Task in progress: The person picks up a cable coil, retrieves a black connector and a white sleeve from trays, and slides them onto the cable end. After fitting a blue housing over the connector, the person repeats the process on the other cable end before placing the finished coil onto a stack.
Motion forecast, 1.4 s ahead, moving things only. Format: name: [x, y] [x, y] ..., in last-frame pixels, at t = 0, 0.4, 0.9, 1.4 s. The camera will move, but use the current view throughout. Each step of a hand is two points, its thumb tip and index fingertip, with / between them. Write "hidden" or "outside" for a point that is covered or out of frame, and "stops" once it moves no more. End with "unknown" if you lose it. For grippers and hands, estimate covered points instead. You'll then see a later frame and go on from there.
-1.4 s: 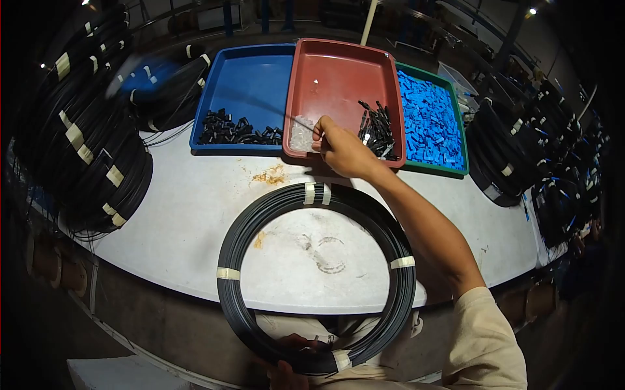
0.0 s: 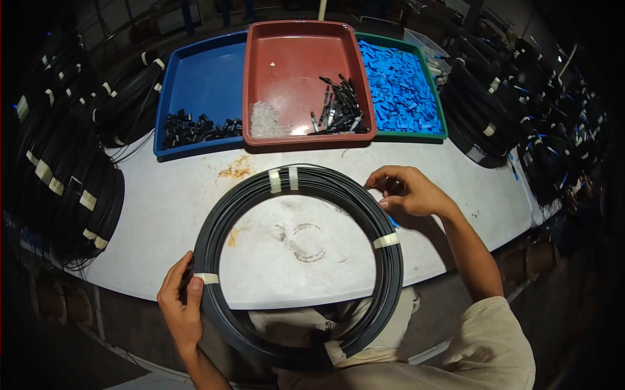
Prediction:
black cable coil with tape bands: [298, 266] [305, 269] [316, 259] [407, 218]
left hand: [202, 275]/[191, 254] [228, 289]/[193, 261] [238, 299]/[198, 263] [275, 224]/[254, 154]
right hand: [378, 205]/[369, 186] [396, 217]/[380, 196] [368, 261]/[386, 204] [476, 256]/[493, 206]

